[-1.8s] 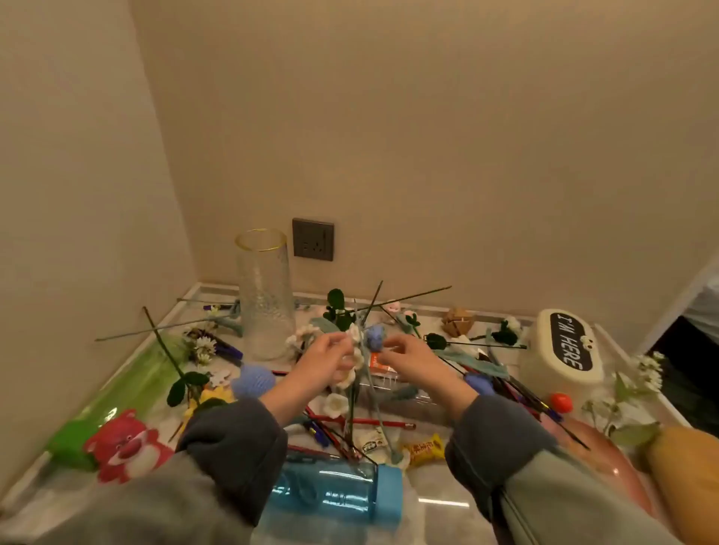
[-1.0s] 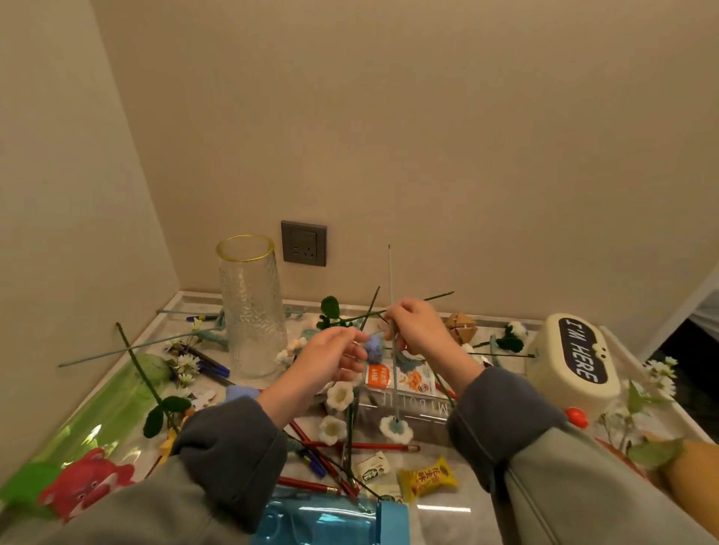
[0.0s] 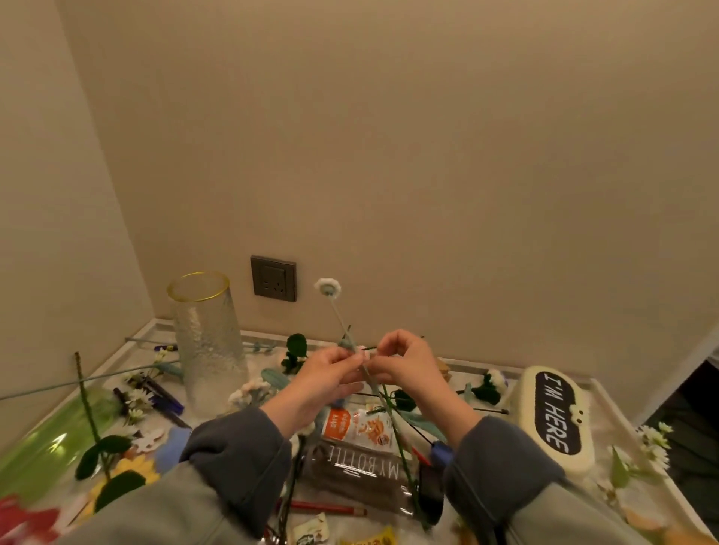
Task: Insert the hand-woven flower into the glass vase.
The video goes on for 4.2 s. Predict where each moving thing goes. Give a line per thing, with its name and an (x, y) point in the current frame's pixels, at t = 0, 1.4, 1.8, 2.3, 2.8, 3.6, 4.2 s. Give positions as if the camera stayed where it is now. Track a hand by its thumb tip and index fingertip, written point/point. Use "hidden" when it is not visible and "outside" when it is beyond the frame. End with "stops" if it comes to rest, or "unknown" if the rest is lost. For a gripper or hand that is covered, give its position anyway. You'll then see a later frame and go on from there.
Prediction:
white crochet daisy: (355, 348) (368, 408) (403, 418) (346, 367) (170, 254) (149, 162) (175, 256)
pink crochet rose: (397, 436) (397, 424) (431, 421) (362, 352) (194, 235) (171, 149) (207, 247)
left hand: (364, 356)/(367, 357) (366, 408)/(378, 398) (397, 414)/(409, 405) (342, 376)/(356, 363) (180, 267)/(187, 243) (166, 174)/(166, 155) (186, 251)/(194, 245)
right hand: (370, 363)/(377, 352) (392, 427)/(386, 433) (426, 419)/(432, 419) (354, 375)/(351, 365) (220, 235)/(200, 233) (170, 95)/(173, 110) (202, 240)/(200, 239)

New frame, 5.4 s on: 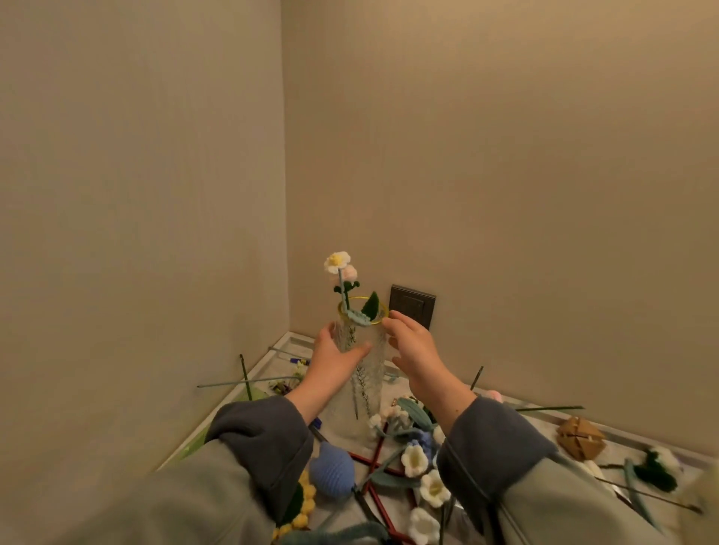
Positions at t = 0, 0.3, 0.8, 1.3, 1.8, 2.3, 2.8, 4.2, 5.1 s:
pink crochet rose: (511, 410) (511, 410) (511, 410) (493, 423) (491, 383) (487, 415) (486, 427) (494, 370) (401, 218)
small blue crochet tulip: (537, 489) (537, 489) (537, 489) (537, 489) (537, 489) (537, 489) (528, 489) (509, 375) (438, 204)
left hand: (371, 339)/(332, 320) (382, 357)/(345, 345) (451, 418)/(439, 397) (463, 415)/(471, 406) (484, 377)/(476, 371) (490, 386)/(504, 386) (486, 399)/(497, 398) (501, 356)/(509, 350) (405, 202)/(420, 196)
right hand: (381, 320)/(387, 312) (426, 353)/(418, 344) (500, 395)/(489, 385) (489, 422)/(476, 413) (502, 391)/(494, 393) (537, 418)/(529, 418) (518, 455)/(510, 460) (527, 418)/(526, 383) (441, 174)/(440, 175)

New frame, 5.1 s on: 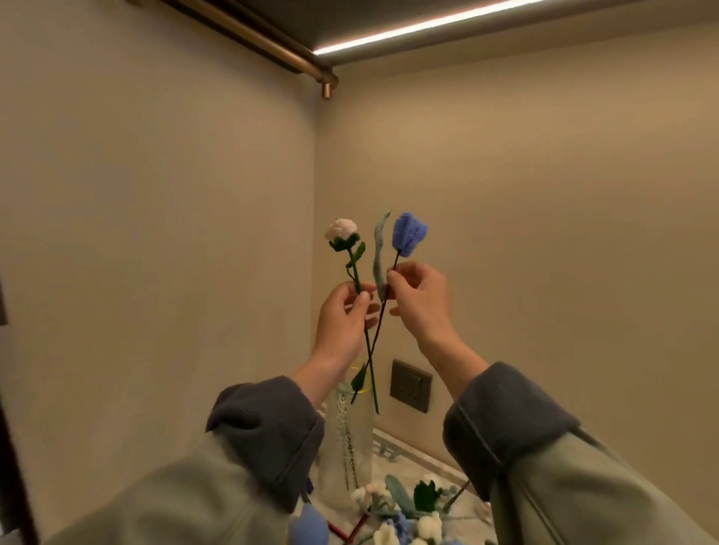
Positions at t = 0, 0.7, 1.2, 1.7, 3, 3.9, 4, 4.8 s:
pink crochet rose: (361, 303) (339, 303) (342, 354) (346, 394) stops
small blue crochet tulip: (386, 294) (381, 319) (368, 370) (367, 399) (366, 388) stops
crochet sunflower: hidden hidden hidden hidden (254, 509) (266, 454) (263, 436) (273, 399)
white crochet daisy: (283, 434) (283, 434) (283, 434) (283, 434) (283, 434) (266, 429) (264, 419) (241, 441)
left hand: (363, 291)/(373, 287) (340, 293)/(348, 290) (344, 339)/(355, 342) (341, 386)/(335, 376) (240, 459)/(260, 444) (254, 435)/(266, 415) (255, 430)/(260, 412) (239, 449)/(232, 464)
right hand: (391, 271)/(386, 273) (381, 304)/(379, 303) (369, 358)/(370, 361) (373, 393)/(369, 395) (241, 503)/(253, 493) (254, 433)/(246, 425) (254, 420)/(238, 415) (251, 401)/(246, 406)

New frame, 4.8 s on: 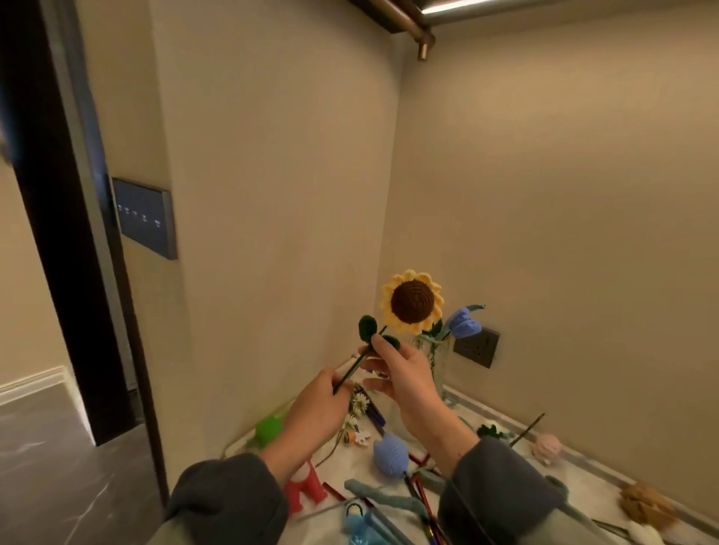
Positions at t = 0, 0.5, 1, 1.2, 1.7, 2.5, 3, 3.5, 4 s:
crochet sunflower: (382, 337) (461, 347) (495, 248) (487, 238) (457, 273) (438, 309) stops
white crochet daisy: (351, 371) (366, 340) (391, 274) (399, 257) (408, 267) (421, 269) (431, 290) (443, 323) (434, 331)
left hand: (352, 376)/(348, 387) (375, 363)/(386, 382) (415, 287)/(427, 306) (416, 273)/(425, 293) (420, 281)/(423, 303) (431, 282)/(432, 304) (439, 310)/(435, 326) (432, 321)/(429, 315) (441, 394)/(441, 390)
right hand: (371, 336)/(365, 340) (469, 339)/(462, 335) (503, 234)/(500, 232) (491, 222)/(489, 220) (457, 257)/(456, 262) (447, 255)/(440, 255) (428, 278)/(428, 281) (447, 317)/(444, 315) (480, 401)/(477, 382)

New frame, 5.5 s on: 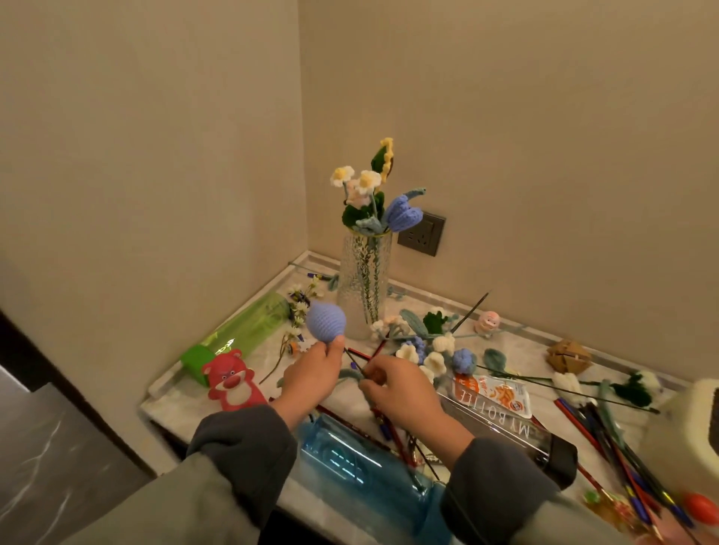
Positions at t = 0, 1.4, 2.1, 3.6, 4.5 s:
large round blue crochet tulip: (324, 365) (305, 330) (346, 382) (347, 250) (325, 208)
blue crochet flower cluster sprig: (388, 365) (357, 365) (391, 398) (455, 190) (482, 109)
left hand: (340, 334)/(340, 356) (313, 305)/(326, 317) (349, 321)/(364, 334) (356, 226)/(356, 223) (342, 184)/(339, 179)
right hand: (359, 380)/(362, 377) (341, 359)/(337, 370) (393, 402)/(386, 390) (434, 210)/(440, 212) (456, 122)/(457, 124)

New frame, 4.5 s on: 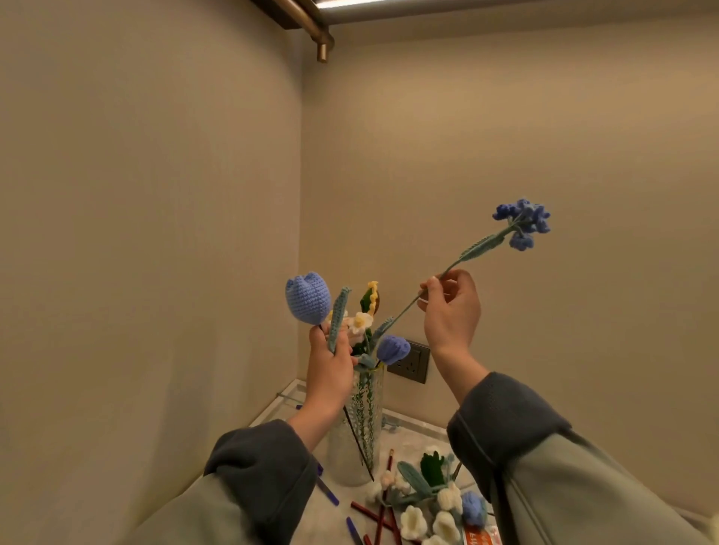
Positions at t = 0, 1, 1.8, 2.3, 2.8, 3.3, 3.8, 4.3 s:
large round blue crochet tulip: (331, 360) (330, 371) (379, 444) (394, 364) (367, 284) (355, 283) (343, 335) (351, 358)
blue crochet flower cluster sprig: (452, 267) (404, 334) (398, 341) stops
left hand: (340, 327)/(337, 321) (339, 346)/(335, 338) (393, 458)/(384, 397) (355, 382)/(343, 351) (346, 352)/(341, 341) (347, 334)/(341, 323) (342, 341)/(339, 327) (337, 356)/(336, 338)
right hand: (433, 278)/(435, 281) (396, 332)/(387, 358) (375, 434)/(368, 436) (394, 347)/(392, 350) (371, 273)/(361, 283) (359, 274)/(354, 277) (346, 328)/(346, 336) (346, 348)/(352, 356)

